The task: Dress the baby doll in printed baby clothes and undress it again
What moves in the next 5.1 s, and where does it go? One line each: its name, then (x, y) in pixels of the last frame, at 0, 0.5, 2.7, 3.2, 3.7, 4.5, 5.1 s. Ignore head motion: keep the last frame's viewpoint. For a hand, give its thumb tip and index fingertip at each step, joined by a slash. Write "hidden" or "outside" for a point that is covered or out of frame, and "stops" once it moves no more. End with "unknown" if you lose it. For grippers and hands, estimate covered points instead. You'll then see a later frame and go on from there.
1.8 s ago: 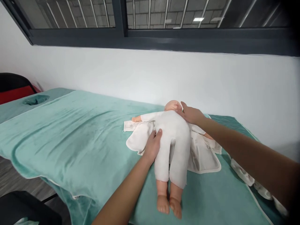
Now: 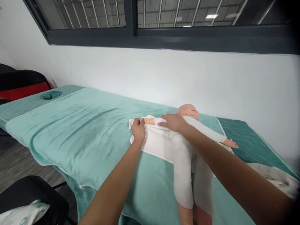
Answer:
baby doll with white cloth body: (191, 148) (189, 149) (174, 144) stops
left hand: (142, 119)/(143, 123) (152, 123)/(152, 125) (162, 155)/(162, 144) (164, 160)/(169, 159) (159, 159)/(163, 157) (134, 128)/(132, 119) (129, 125)/(132, 115)
right hand: (159, 123)/(162, 121) (158, 122)/(162, 120) (189, 133)/(189, 124) (190, 132)/(189, 124) (190, 133)/(189, 125) (181, 122)/(181, 116) (179, 117)/(178, 114)

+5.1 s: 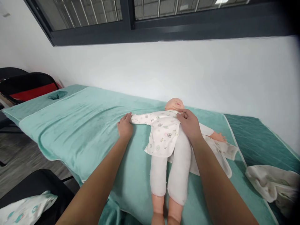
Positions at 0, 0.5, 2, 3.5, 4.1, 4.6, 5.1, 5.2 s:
baby doll with white cloth body: (172, 142) (172, 142) (172, 142) (165, 130) (169, 143) stops
printed long-sleeved baby shirt: (171, 134) (171, 134) (178, 136) (187, 137) (180, 132) (181, 133) (177, 132) (176, 132)
left hand: (128, 123)/(131, 113) (133, 129)/(136, 119) (169, 137)/(172, 137) (197, 129)/(197, 130) (203, 121)/(198, 115) (185, 115)/(190, 112) (184, 121)/(186, 113) (182, 118)/(186, 113)
right hand: (178, 114)/(178, 111) (180, 118)/(180, 114) (212, 137)/(219, 135) (254, 133)/(233, 134) (194, 149)/(192, 137) (196, 147)/(194, 140) (184, 150)/(186, 138) (183, 153)/(186, 138)

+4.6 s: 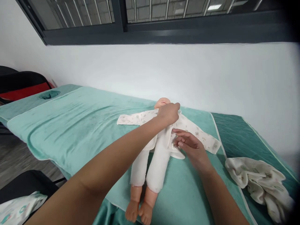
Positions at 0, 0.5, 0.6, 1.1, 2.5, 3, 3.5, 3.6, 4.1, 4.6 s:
printed long-sleeved baby shirt: (168, 130) (164, 130) (164, 130) (161, 128) stops
left hand: (172, 114)/(177, 111) (172, 119)/(174, 112) (170, 116)/(173, 112) (160, 110)/(161, 107) (161, 126)/(165, 119) (149, 150)/(152, 140) (145, 147)/(149, 146) (143, 146)/(147, 145) (140, 144)/(142, 145) (135, 141)/(137, 143)
right hand: (179, 142)/(178, 136) (170, 145)/(172, 134) (169, 148)/(172, 135) (170, 149)/(169, 141) (169, 148)/(165, 141) (171, 145)/(172, 152) (162, 153)/(163, 149) (163, 152)/(162, 149) (164, 156)/(163, 157) (176, 146)/(176, 156)

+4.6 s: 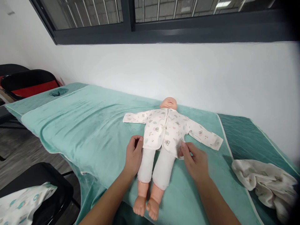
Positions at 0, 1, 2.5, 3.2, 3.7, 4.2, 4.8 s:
baby doll with white cloth body: (164, 136) (164, 136) (166, 137) (170, 130) (170, 131) stops
printed long-sleeved baby shirt: (165, 129) (166, 129) (168, 131) (173, 123) (172, 124) (172, 124) (170, 121)
left hand: (142, 138)/(144, 140) (143, 150)/(144, 143) (150, 125)/(156, 127) (158, 115)/(162, 115) (130, 111)/(132, 107) (130, 113)/(126, 109) (156, 135)/(157, 126)
right hand: (182, 145)/(182, 155) (185, 161)/(187, 151) (192, 137)/(186, 135) (194, 121)/(187, 121) (219, 133)/(221, 129) (212, 133)/(228, 131) (173, 142)/(178, 132)

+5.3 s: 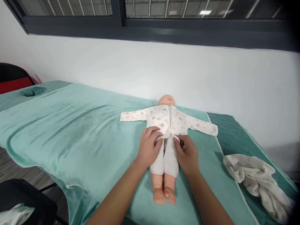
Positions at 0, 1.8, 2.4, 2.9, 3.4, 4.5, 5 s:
printed baby pants: (255, 178) (244, 196) hidden hidden outside hidden outside
left hand: (161, 138)/(164, 135) outside/(195, 196) unknown
right hand: (176, 140)/(175, 140) (285, 188)/(268, 166) unknown

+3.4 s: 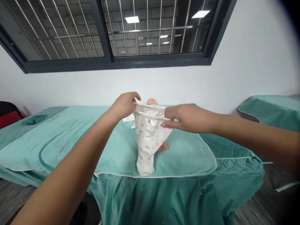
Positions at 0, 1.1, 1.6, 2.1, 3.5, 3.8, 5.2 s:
printed baby pants: (149, 133) (153, 130) (155, 136) (154, 137) (152, 132) (157, 128) (164, 153)
left hand: (138, 107)/(142, 102) (160, 112)/(162, 110) (161, 121)/(163, 118) (157, 115)/(161, 115) unknown
right hand: (163, 125)/(171, 126) (164, 96)/(162, 103) (161, 102)/(162, 108) (158, 114)/(156, 118) (159, 108)/(153, 112) (163, 109)/(154, 111) (170, 139)/(166, 143)

